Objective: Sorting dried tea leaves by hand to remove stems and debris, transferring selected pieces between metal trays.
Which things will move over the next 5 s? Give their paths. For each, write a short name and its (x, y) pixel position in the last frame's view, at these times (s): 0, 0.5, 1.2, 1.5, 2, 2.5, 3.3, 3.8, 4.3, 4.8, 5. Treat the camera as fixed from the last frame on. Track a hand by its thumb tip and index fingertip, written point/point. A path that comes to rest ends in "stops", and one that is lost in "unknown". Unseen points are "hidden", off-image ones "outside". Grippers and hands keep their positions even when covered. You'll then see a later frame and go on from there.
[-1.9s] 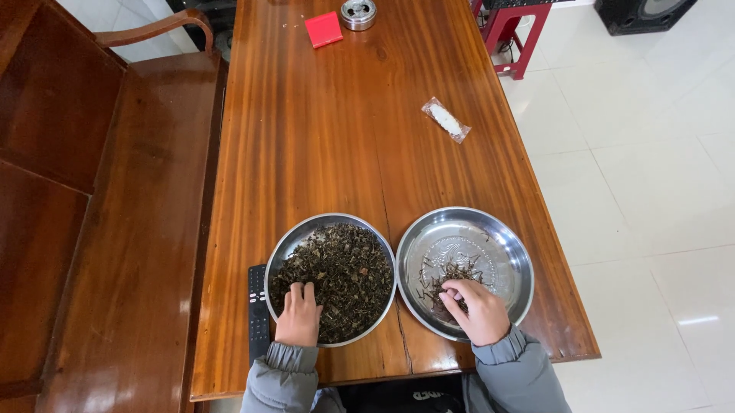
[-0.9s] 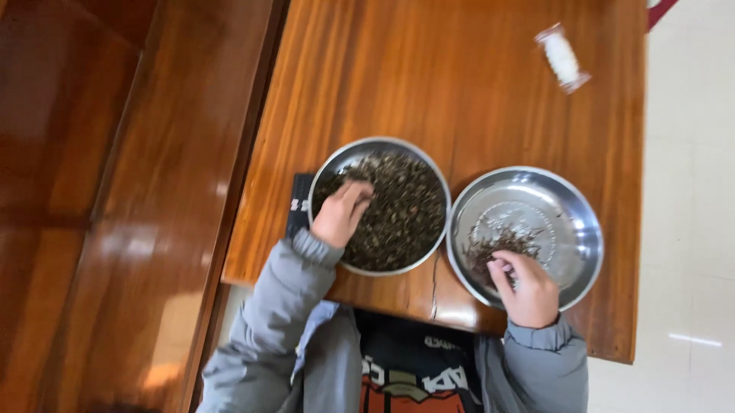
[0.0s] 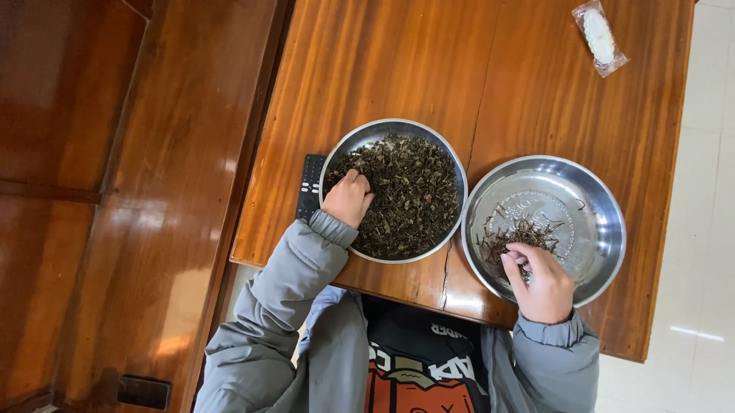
dried tea stem: hidden hidden hidden hidden hidden hidden hidden hidden (403, 186) (494, 249) (506, 250)
left hand: (371, 196)/(364, 193) (370, 195)/(365, 194) (366, 186)/(363, 186) (392, 187)/(391, 184) (391, 184)/(387, 179) (390, 184)/(389, 178) (388, 183)/(392, 180) (389, 179)/(392, 183) (399, 191)/(398, 193) (485, 251)/(488, 247) (494, 247)/(495, 252)
right hand: (506, 254)/(509, 248) (506, 254)/(508, 248) (504, 254)/(507, 247) (505, 253)/(508, 247) (509, 256)/(513, 250) (507, 257)/(511, 250) (507, 262)/(513, 250) (505, 262)/(511, 250) (499, 260)/(503, 250) (494, 258)/(496, 254) (502, 258)/(504, 260)

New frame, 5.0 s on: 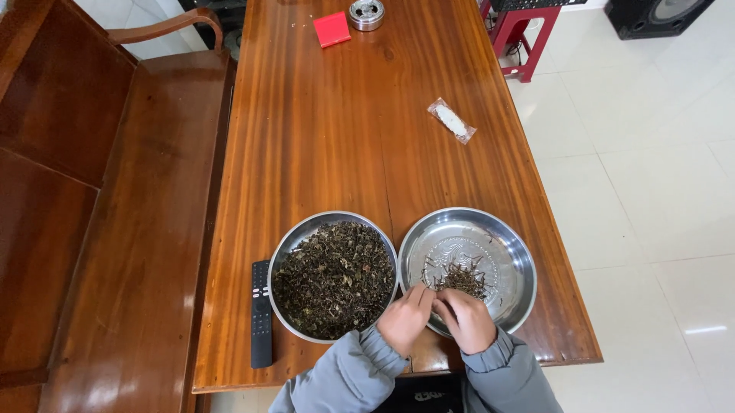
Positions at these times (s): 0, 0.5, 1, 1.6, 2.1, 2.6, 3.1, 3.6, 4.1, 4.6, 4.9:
dried tea stem: (436, 294) (454, 294) hidden hidden hidden hidden hidden hidden hidden hidden hidden
left hand: (427, 294)/(429, 298) (450, 302)/(443, 295) (420, 296)/(413, 304) (331, 316)/(304, 301) (329, 311)/(313, 290) (315, 275)/(311, 266) (315, 269)/(316, 262) (321, 268)/(321, 259) (321, 266)/(320, 258) (316, 267)/(320, 263) (319, 270)/(323, 267)
right hand: (435, 301)/(438, 303) (459, 296)/(462, 295) (441, 277)/(444, 276) (362, 256)/(362, 250) (357, 258)/(359, 253) (359, 262)/(360, 255) (353, 264)/(354, 259) (352, 259)/(355, 257) (350, 267)/(355, 262) (350, 268)/(350, 261) (348, 275)/(352, 262)

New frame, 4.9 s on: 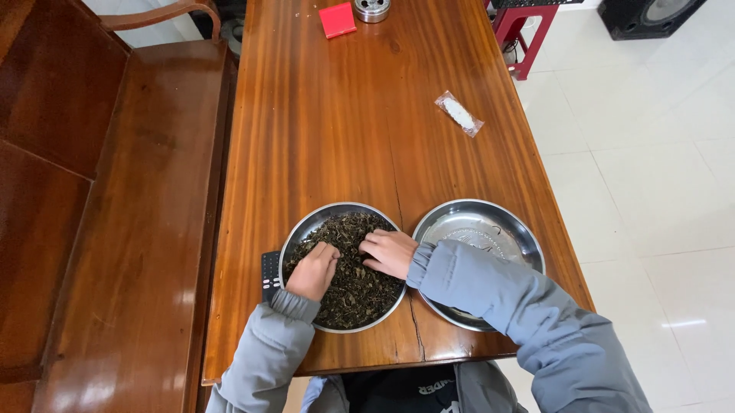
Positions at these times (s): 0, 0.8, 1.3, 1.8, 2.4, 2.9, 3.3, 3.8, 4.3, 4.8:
dried tea stem: (338, 258) (417, 290) (468, 274) hidden hidden hidden hidden hidden hidden hidden
dried tea stem: hidden hidden hidden hidden hidden hidden (378, 244) (443, 290) (458, 282) hidden
left hand: (332, 260)/(336, 257) (413, 293)/(406, 284) (355, 292)/(347, 263) (352, 254)/(341, 248) (359, 265)/(352, 257) (350, 263)/(353, 257) (363, 263)/(376, 254) (433, 292)/(437, 292) (368, 281)/(358, 293) (338, 284)/(301, 259)
right hand: (362, 264)/(366, 252) (424, 291)/(426, 288) (467, 279)/(472, 274) (456, 287)/(459, 285) (456, 291)/(459, 284) (454, 291)/(457, 286) (448, 290)/(450, 285) (442, 297)/(443, 292) (461, 283)/(463, 281) (454, 290)/(457, 281)

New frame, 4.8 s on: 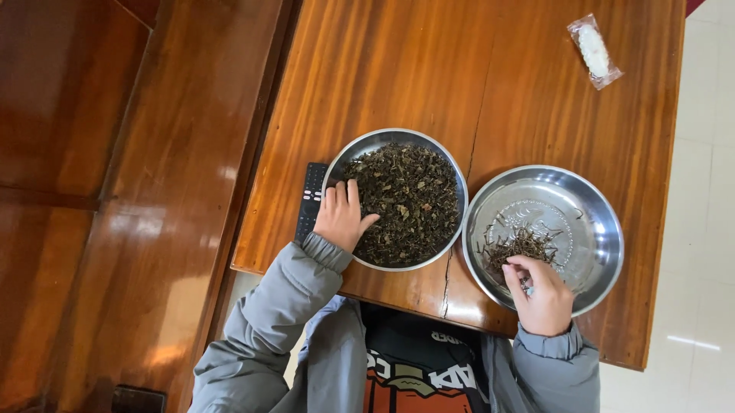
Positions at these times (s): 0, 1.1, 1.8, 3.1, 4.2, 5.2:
left hand: (380, 217)/(350, 181) (365, 201)/(361, 200) (367, 205)/(366, 203) (393, 204)/(384, 203) (361, 204)/(361, 196) (366, 197)/(364, 198)
right hand: (508, 267)/(513, 259) (499, 265)/(503, 260) stops

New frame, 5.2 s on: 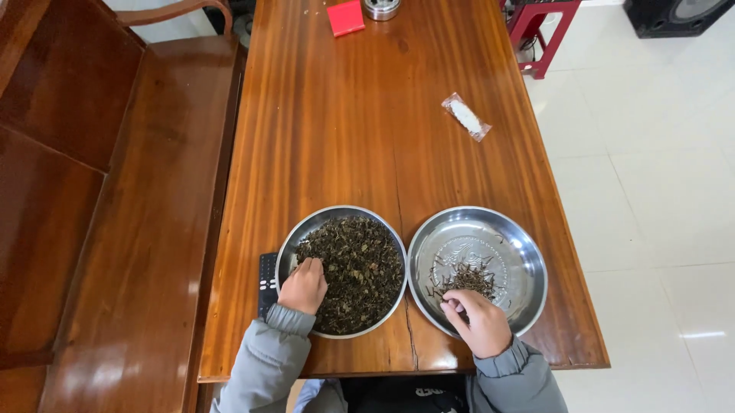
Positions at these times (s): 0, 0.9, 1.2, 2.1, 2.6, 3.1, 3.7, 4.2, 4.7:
left hand: (320, 273)/(319, 275) (408, 306)/(408, 304) (411, 310)/(411, 309) (361, 313)/(340, 264) (335, 280)/(337, 254) (324, 287)/(318, 289) (336, 310)/(330, 307) (345, 297)/(342, 299) (372, 297)/(372, 299)
right hand: (444, 306)/(447, 296) (414, 310)/(419, 304) (416, 310)/(420, 309) (451, 300)/(456, 299) (446, 302)/(450, 300) (443, 300)/(447, 301) (439, 301)/(442, 302) stops

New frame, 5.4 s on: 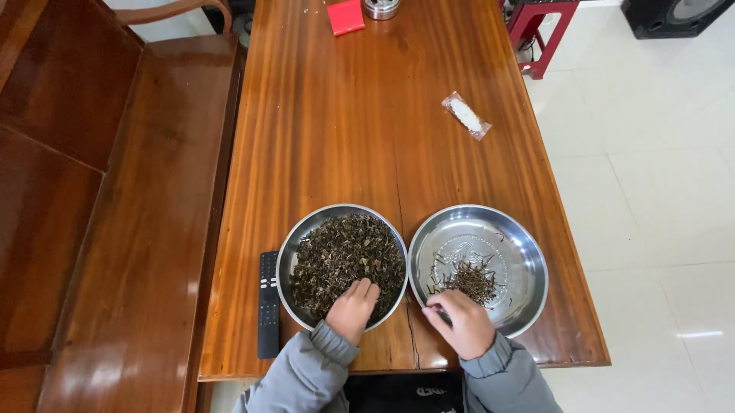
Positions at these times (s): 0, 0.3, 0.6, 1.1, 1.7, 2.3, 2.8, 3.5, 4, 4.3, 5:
dried tea stem: hidden (419, 302) (433, 304) (468, 296) hidden hidden hidden hidden hidden hidden hidden
dried tea stem: hidden hidden hidden hidden hidden hidden hidden (426, 306) (463, 291) hidden hidden
left hand: (364, 299)/(372, 294) (413, 302)/(414, 303) (424, 302)/(426, 305) (464, 306)/(462, 299) (397, 288)/(398, 288) (388, 297)/(384, 300) (388, 291)/(387, 293) (419, 308)/(423, 310) (322, 292)/(320, 286) (320, 287)/(323, 281) (321, 286)/(319, 286)
right hand: (426, 310)/(432, 305) (421, 308)/(427, 305) (435, 308)/(439, 307) (473, 299)/(475, 294) (466, 297)/(470, 291) (450, 299)/(454, 296) (436, 300)/(439, 298) (427, 308)/(428, 310) (463, 292)/(469, 290) (459, 294)/(463, 290) (453, 297)/(458, 289)

